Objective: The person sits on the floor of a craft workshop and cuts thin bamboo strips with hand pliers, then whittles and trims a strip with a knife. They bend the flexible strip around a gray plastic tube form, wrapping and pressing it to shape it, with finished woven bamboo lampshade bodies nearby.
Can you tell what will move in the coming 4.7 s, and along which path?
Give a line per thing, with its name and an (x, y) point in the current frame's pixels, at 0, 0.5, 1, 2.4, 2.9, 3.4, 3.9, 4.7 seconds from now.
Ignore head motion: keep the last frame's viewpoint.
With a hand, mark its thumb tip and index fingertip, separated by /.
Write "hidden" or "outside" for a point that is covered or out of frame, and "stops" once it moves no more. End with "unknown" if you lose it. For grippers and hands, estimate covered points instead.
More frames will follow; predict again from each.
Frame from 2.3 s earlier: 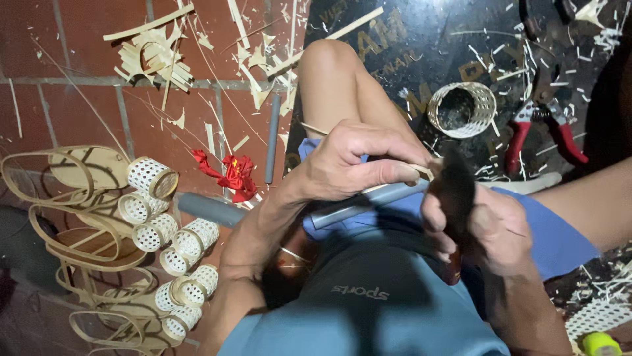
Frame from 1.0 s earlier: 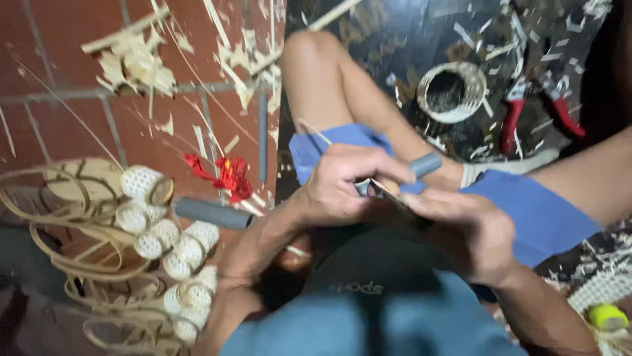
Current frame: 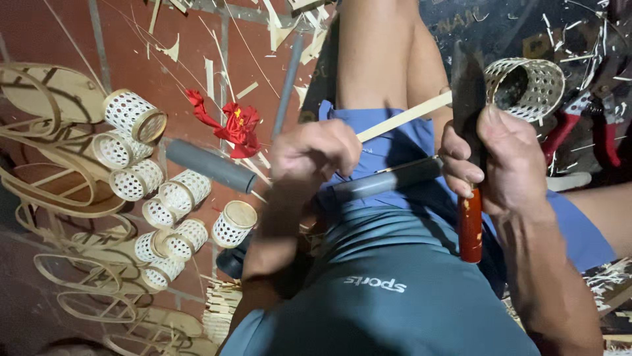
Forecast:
knife with red-brown wooden handle: (470, 153) (567, 113) hidden outside stops
gray plastic tube with bamboo tab: (385, 180) (385, 180) (385, 180) (468, 150) (462, 145) (446, 144) (478, 193) (561, 125)
thin bamboo strip: (390, 124) (293, 120) (311, 33) (573, 197) (557, 204) (541, 191) (475, 202) (555, 173)
left hand: (300, 165)/(327, 164) (309, 115)/(326, 131) (326, 74)/(337, 72) (453, 174)/(441, 132) (444, 162)/(442, 124) (434, 159)/(435, 133) (449, 213)/(459, 192) (500, 160)/(509, 100)
right hand: (498, 95)/(465, 110) (574, 45)/(550, 47) unknown

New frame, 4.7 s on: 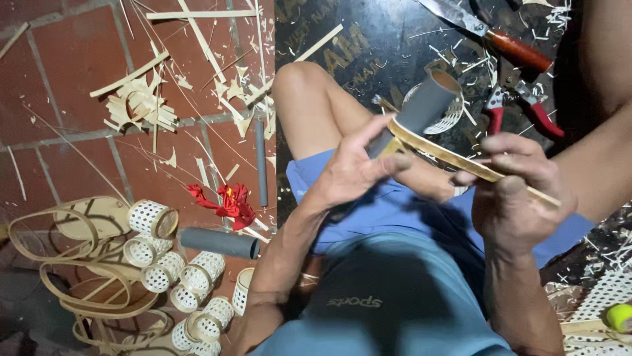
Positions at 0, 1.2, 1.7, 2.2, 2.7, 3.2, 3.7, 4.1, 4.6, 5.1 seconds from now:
gray plastic tube with bamboo tab: (400, 129) (424, 157) (432, 200) (355, 159) (338, 183) (348, 173) (358, 151) (363, 161) (353, 171) (356, 168)
thin bamboo strip: (454, 160) (436, 157) (432, 198) (414, 127) hidden hidden hidden hidden hidden hidden
thin bamboo strip: hidden hidden hidden outside outside outside outside (378, 138) (387, 164) (389, 157)
left hand: (407, 163)/(407, 116) (424, 190)/(422, 148) (395, 210)/(440, 217) (375, 170)/(377, 156) (346, 164)/(349, 152) (359, 161)/(359, 149) (369, 146)/(368, 128) (381, 172)/(372, 138) (369, 164)/(367, 154) (347, 163)/(366, 155)
right hand: (509, 176)/(491, 159) (453, 170)/(466, 114) (442, 204)/(441, 161) (402, 183)/(416, 143) (577, 23)/(584, 22) outside (449, 56)/(451, 65) (417, 140)/(418, 142) (404, 165)/(402, 161) (402, 160)/(401, 160)

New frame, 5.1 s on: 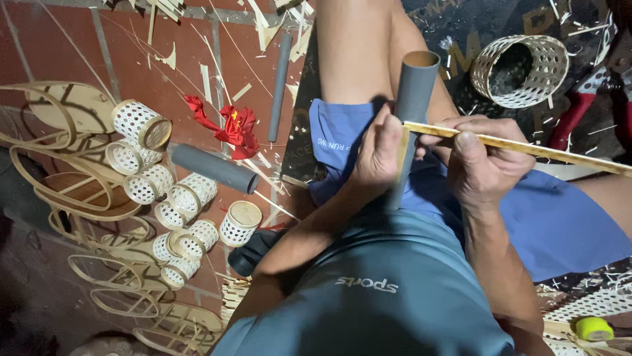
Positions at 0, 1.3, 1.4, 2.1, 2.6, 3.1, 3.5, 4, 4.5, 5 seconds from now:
gray plastic tube with bamboo tab: (408, 131) (433, 145) (437, 146) (476, 208) (461, 87) (439, 158) (443, 82) (481, 172) (468, 156) (385, 110)
thin bamboo strip: (521, 147) (527, 196) (528, 193) hidden (624, 149) hidden outside (590, 173) hidden outside
left hand: (396, 120)/(416, 115) (454, 189)/(448, 168) (464, 188)/(457, 169) (470, 253)/(485, 210) (495, 113)/(499, 77) (442, 187)/(471, 149) (460, 98)/(464, 60) (465, 207)/(484, 182) (472, 182)/(479, 167) (408, 148)/(426, 110)
right hand: (467, 135)/(463, 133) (630, 255)/(606, 243) outside/(612, 242) (534, 4)/(523, 29) (607, 184)/(614, 167) (548, 75)/(535, 81) (546, 109)/(567, 96) (539, 154)/(553, 94) (550, 113)/(571, 48) (586, 177)/(605, 173)

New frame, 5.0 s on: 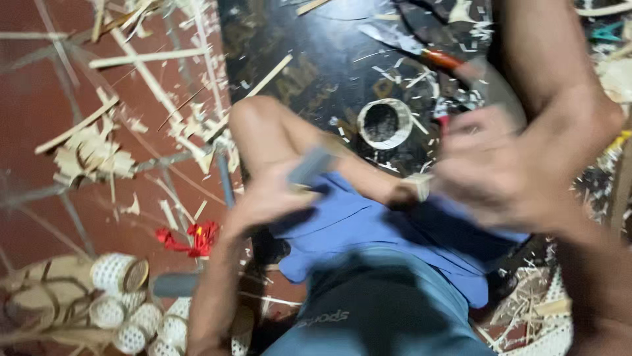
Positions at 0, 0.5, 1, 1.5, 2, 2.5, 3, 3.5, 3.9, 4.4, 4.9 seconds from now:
knife with red-brown wooden handle: (420, 51) (420, 51) (420, 51) (420, 51) (420, 51) (405, 31) (394, 171) (375, 216) (374, 216) (365, 222) (319, 235)
gray plastic tube with bamboo tab: (296, 180) (309, 184) (316, 185) (336, 168) (317, 177) stops
thin bamboo strip: (314, 6) (314, 6) (354, 53) (397, 103) (329, 154) (293, 139) (266, 166) (269, 177) (268, 175) (266, 182) (253, 221)
left hand: (327, 199)/(328, 168) (327, 172)/(320, 166) (330, 175)/(325, 169) (357, 179)/(330, 159) (307, 168)/(328, 132) (296, 146)/(312, 130) (313, 172)/(320, 162) (326, 186)/(332, 178) (327, 184)/(334, 177) (334, 201)/(332, 193) (258, 205)/(252, 210)
right hand: (427, 173)/(435, 166) (465, 12)/(473, 8) outside (384, 113)/(383, 115) (337, 166)/(326, 160) (402, 33)/(408, 30) (383, 166)/(379, 114) (385, 196)/(343, 187) (386, 195)/(344, 184) (373, 212)/(353, 215) (323, 215)/(296, 203)

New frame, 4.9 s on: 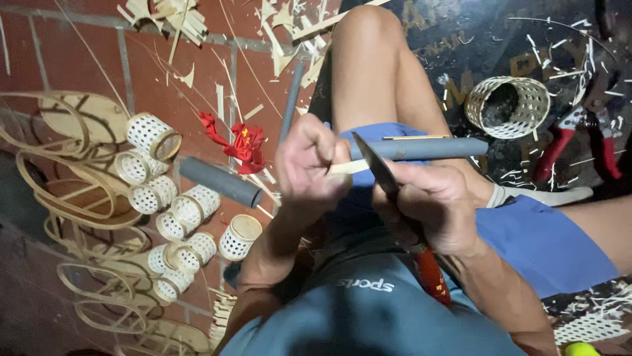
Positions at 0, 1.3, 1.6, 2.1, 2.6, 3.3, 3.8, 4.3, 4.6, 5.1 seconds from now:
knife with red-brown wooden handle: (400, 213) hidden outside outside stops
gray plastic tube with bamboo tab: (415, 148) (415, 148) (415, 148) (415, 148) (433, 142) (459, 169) (440, 169) (451, 172) (480, 210) (474, 116)
thin bamboo strip: (346, 168) (293, 54) (373, 31) (501, 105) (630, 183) (582, 193) (544, 204) (528, 221) (444, 216) (526, 182)
left hand: (350, 151)/(336, 152) (292, 76)/(308, 57) (383, 52)/(396, 43) (510, 116)/(513, 82) (444, 154)/(439, 131) (445, 165)/(467, 132) (434, 175)/(440, 135) (428, 184)/(448, 178) (439, 221)/(466, 220) (450, 139)/(458, 95)
right hand: (404, 191)/(378, 164) outside outside (490, 125)/(491, 122) (587, 162)/(580, 161) (516, 175)/(506, 169) (474, 179)/(472, 179) (613, 246)/(584, 230) (530, 122)/(516, 131) (511, 231)/(537, 204)

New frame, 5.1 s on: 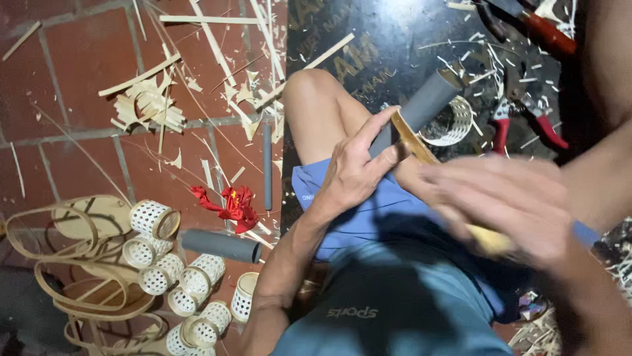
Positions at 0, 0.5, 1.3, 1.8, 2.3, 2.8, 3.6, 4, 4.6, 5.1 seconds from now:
gray plastic tube with bamboo tab: (400, 129) (441, 226) (456, 163) (437, 197) (412, 159) (358, 140) (367, 110) (401, 107) (405, 126) (429, 191)
thin bamboo strip: (434, 168) (473, 195) (456, 164) (436, 185) (439, 168) hidden hidden hidden hidden hidden
thin bamboo strip: hidden hidden hidden hidden hidden hidden outside (524, 100) (512, 122) (410, 87)
left hand: (396, 152)/(391, 115) (414, 238)/(456, 210) (440, 191)/(444, 152) (413, 196)/(443, 196) (412, 176)/(414, 133) (346, 118)/(366, 110) (370, 106)/(375, 95) (414, 130)/(412, 91) (402, 143)/(417, 122) (428, 214)/(429, 180)
right hand: (439, 211)/(449, 182) (478, 170)/(460, 166) (481, 177)/(488, 122) (445, 182)/(439, 149) (442, 175)/(443, 160) (430, 53)/(421, 49) outside (510, 93)/(498, 99) (517, 121)/(492, 126) (411, 108)/(402, 113)

